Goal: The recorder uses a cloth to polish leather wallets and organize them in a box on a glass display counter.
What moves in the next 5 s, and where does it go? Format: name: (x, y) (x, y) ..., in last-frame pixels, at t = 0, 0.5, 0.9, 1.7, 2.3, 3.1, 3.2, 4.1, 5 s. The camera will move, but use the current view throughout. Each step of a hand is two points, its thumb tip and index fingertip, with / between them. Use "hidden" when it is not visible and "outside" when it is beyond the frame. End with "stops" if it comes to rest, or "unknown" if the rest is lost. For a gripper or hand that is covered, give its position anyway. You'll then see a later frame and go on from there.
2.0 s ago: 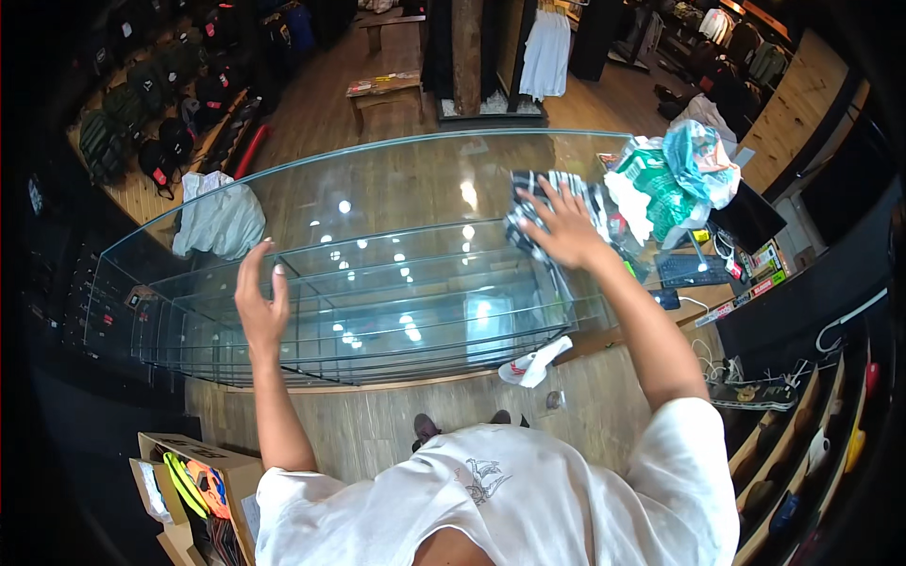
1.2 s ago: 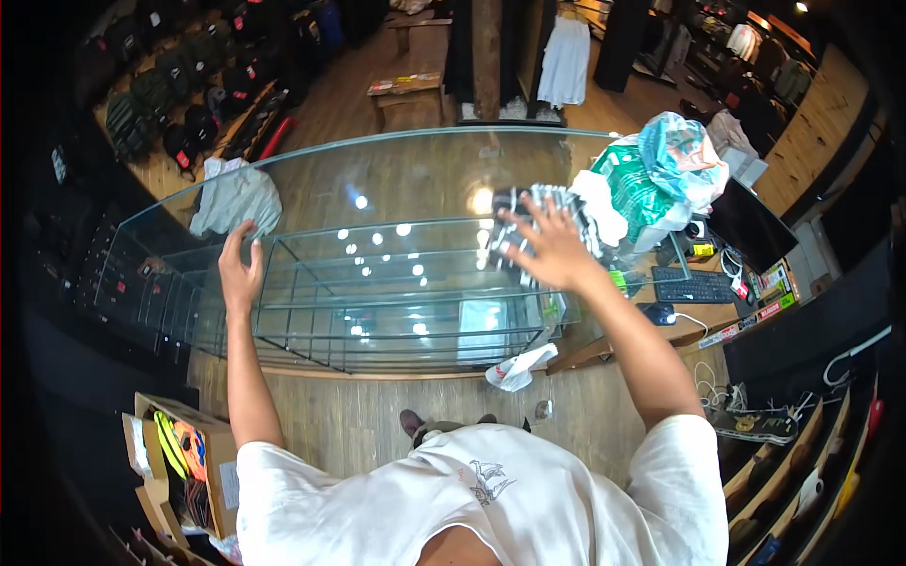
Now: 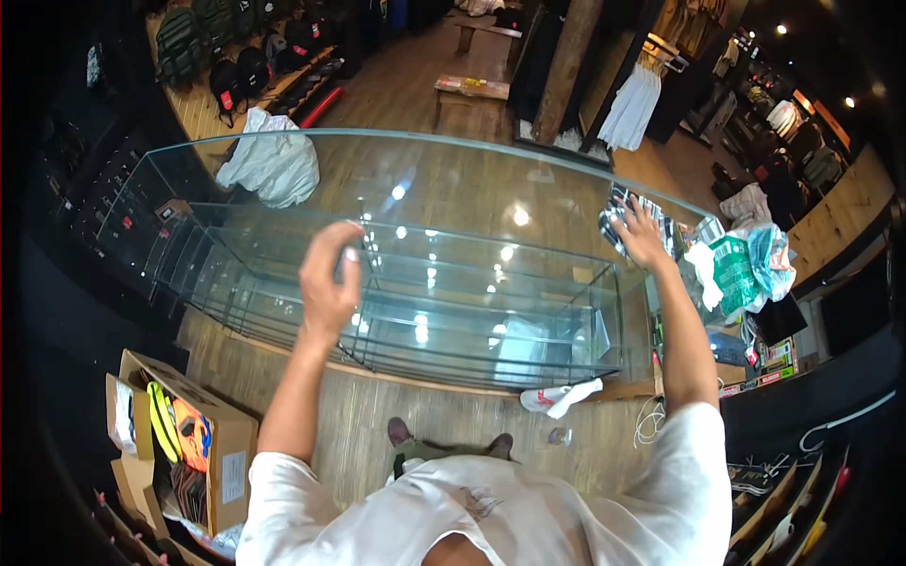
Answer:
black and white striped cloth: (634, 222) (496, 251) (684, 272) (641, 277) (642, 301) hidden hidden hidden hidden
small wooden brush with black bristles: hidden hidden hidden hidden hidden (187, 423) (187, 423) (187, 423) (207, 422)
dark brown leather wallet: hidden hidden hidden hidden hidden hidden hidden (187, 482) (158, 441)
left hand: (348, 253)/(355, 231) (364, 257)/(366, 234) (364, 238)/(367, 217) (489, 264)/(486, 237) (398, 344)/(400, 324) (191, 493)/(188, 487) (188, 495)/(185, 490) (179, 490)/(182, 490) (153, 446)/(154, 440)
right hand: (609, 224)/(614, 200) (484, 272)/(474, 240) (699, 253)/(688, 248) (605, 276)/(610, 243) (581, 244)/(585, 232) (201, 406)/(204, 401) (196, 410)/(198, 406) (187, 466)/(190, 463) (213, 422)/(206, 409)

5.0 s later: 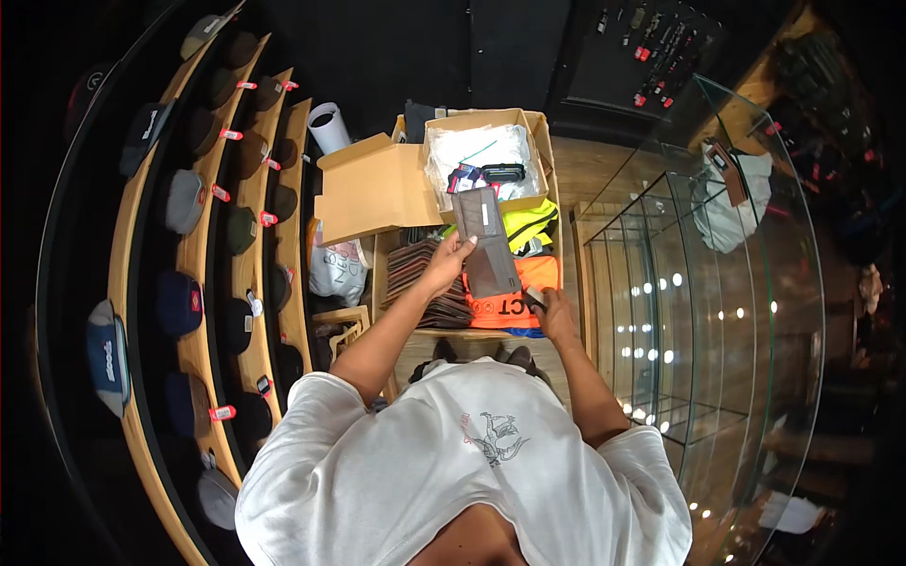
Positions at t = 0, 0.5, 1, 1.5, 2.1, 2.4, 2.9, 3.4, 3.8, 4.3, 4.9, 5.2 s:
small wooden brush with black bristles: (535, 301) (514, 258) (553, 263) (524, 321) (565, 351) (614, 364) (665, 378) (658, 391) (652, 405) (671, 438) (664, 464) (663, 455)
dark brown leather wallet: (486, 243) (509, 248) (531, 250) (518, 293) (548, 327) (587, 345) (634, 370) (636, 379) (629, 399) (649, 414) (653, 443) (653, 439)
left hand: (474, 236)/(480, 231) (490, 246)/(500, 247) (507, 244)/(519, 247) (513, 268)/(524, 263) (555, 299)/(562, 297) (601, 316)/(605, 323) (650, 350)/(655, 335) (639, 355)/(650, 360) (644, 377)/(653, 383) (662, 392)/(672, 396) (666, 423)/(677, 426) (665, 429)/(677, 420)
right hand: (536, 305)/(547, 291) (532, 265)/(529, 242) (566, 274)/(562, 254) (552, 331)/(559, 308) (582, 361)/(597, 342) (625, 376)/(642, 359) (667, 380)/(666, 370) (667, 394)/(660, 390) (647, 406)/(652, 408) (660, 436)/(672, 442) (663, 462)/(663, 461) (663, 462)/(663, 455)

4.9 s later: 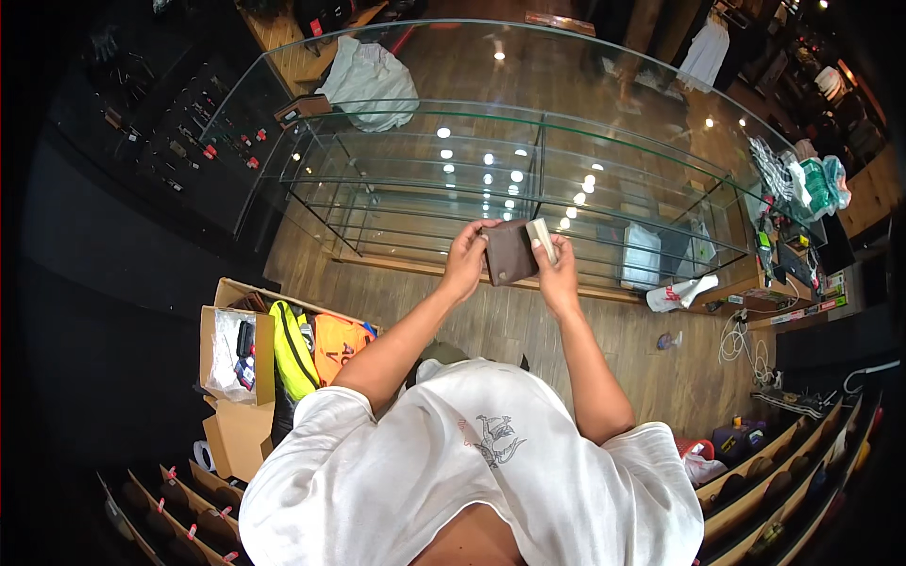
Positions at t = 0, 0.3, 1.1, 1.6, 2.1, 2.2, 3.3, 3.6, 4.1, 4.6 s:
small wooden brush with black bristles: (541, 239) (530, 240) (510, 190) (517, 217) (493, 198) (493, 197) (530, 227) (535, 207) (522, 219) (498, 236)
dark brown leather wallet: (510, 252) (507, 250) (468, 189) (460, 189) (470, 212) (471, 217) (472, 202) (497, 216) (493, 217) (503, 216)
left hand: (485, 236)/(494, 223) (496, 236)/(495, 218) (455, 172)/(460, 162) (449, 172)/(452, 163) (469, 196)/(469, 178) (474, 201)/(473, 179) (449, 188)/(447, 185) (473, 210)/(467, 194) (477, 209)/(486, 201) (485, 220)/(488, 207)
right hand: (536, 241)/(543, 237) (537, 240)/(536, 237) (506, 191)/(516, 188) (512, 211)/(522, 207) (492, 202)/(508, 189) (485, 200)/(500, 189) (521, 226)/(524, 225) (534, 204)/(535, 205) (515, 228)/(528, 214) (506, 238)/(522, 222)

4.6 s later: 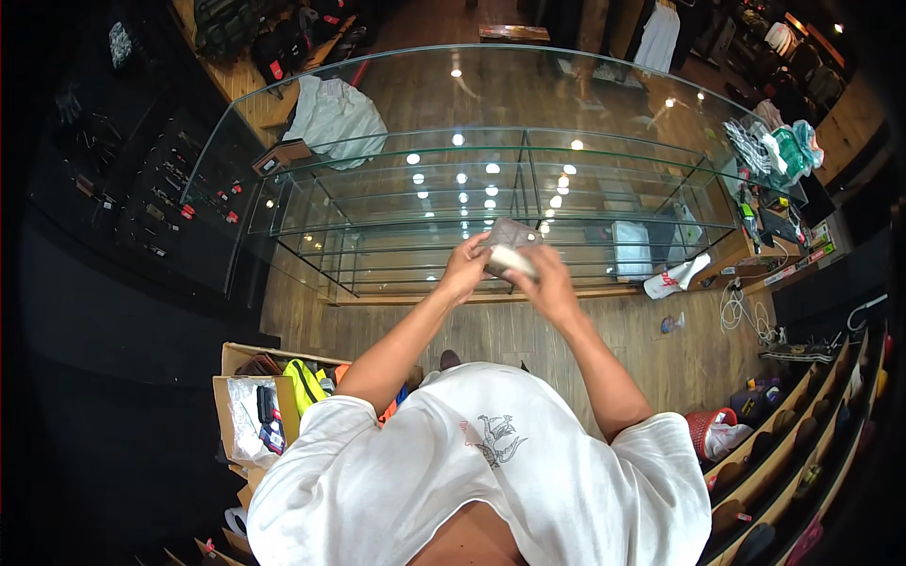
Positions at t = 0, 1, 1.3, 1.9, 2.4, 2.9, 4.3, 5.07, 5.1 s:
small wooden brush with black bristles: (511, 262) (504, 248) (519, 233) (544, 187) (548, 116) stops
dark brown leather wallet: (511, 241) (491, 253) (493, 258) (481, 240) (455, 217) (417, 214) (285, 162) stops
left hand: (495, 248)/(494, 234) (472, 235)/(504, 233) (474, 240)/(500, 241) (464, 227)/(488, 224) (472, 234)/(450, 198) (438, 237)/(405, 194) (273, 185)/(265, 181) (234, 295)/(233, 289) (231, 307)/(231, 302)
right hand: (522, 264)/(535, 246) (505, 253)/(510, 243) (516, 242)/(527, 231) (542, 194)/(559, 181) (547, 132)/(567, 105) (429, 211)/(444, 203) (319, 162)/(315, 149) (275, 328)/(279, 325) (275, 341)/(280, 338)

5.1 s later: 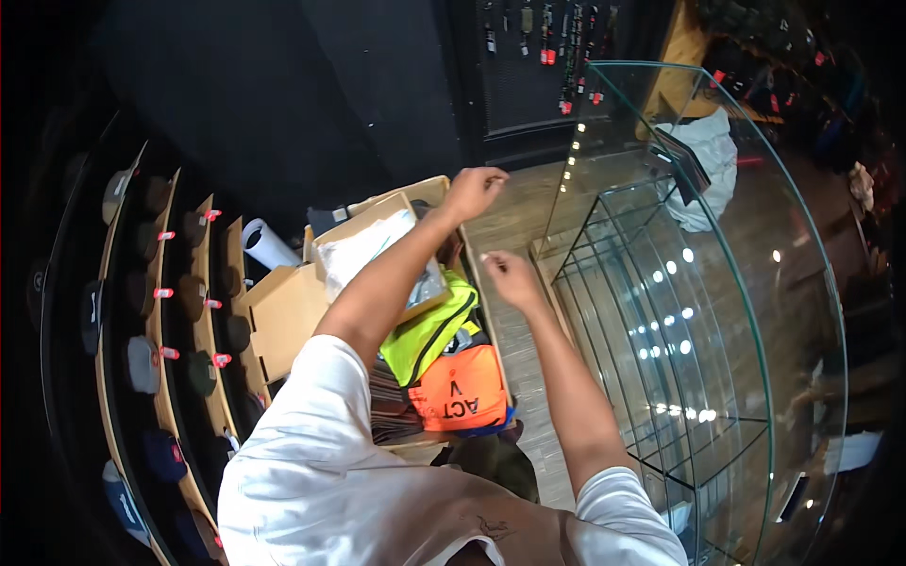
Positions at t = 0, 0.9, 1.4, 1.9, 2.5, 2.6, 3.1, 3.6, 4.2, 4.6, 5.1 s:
small lidded cardboard box: (371, 259) (432, 270) (483, 339) (616, 508) outside outside outside outside outside stops
left hand: (503, 183)/(507, 178) (275, 237)/(278, 238) (332, 293)/(325, 294) (640, 476)/(655, 447) (615, 550)/(632, 513) (608, 563)/(620, 530) outside outside outside outside outside/(644, 561)
right hand: (489, 257)/(493, 256) (503, 275)/(508, 272) (576, 366)/(587, 359) (616, 514)/(617, 505) outside outside outside outside outside outside outside

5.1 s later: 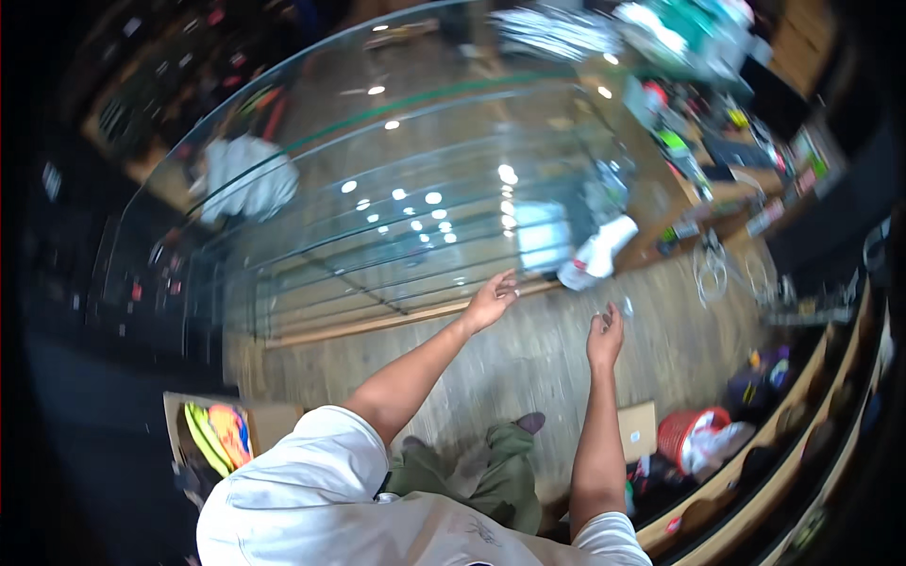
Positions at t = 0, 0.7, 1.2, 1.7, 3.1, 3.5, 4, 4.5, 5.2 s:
brown wallet with orange trim: hidden hidden hidden hidden (265, 502) (223, 465) (205, 362) (243, 292) (353, 248)
left hand: (515, 296)/(511, 272) (224, 420)/(221, 410) (235, 467)/(227, 466) (237, 508)/(231, 505) (263, 506)/(266, 500) (214, 474)/(215, 472) (199, 366)/(204, 361) (232, 295)/(242, 288) (335, 251)/(350, 245)
right hand: (597, 318)/(610, 305) (264, 360)/(261, 345) (244, 430)/(242, 424) (215, 475)/(207, 467) (258, 498)/(262, 493) (214, 454)/(215, 447) (208, 350)/(213, 348) (261, 278)/(266, 270) (503, 83)/(520, 84)

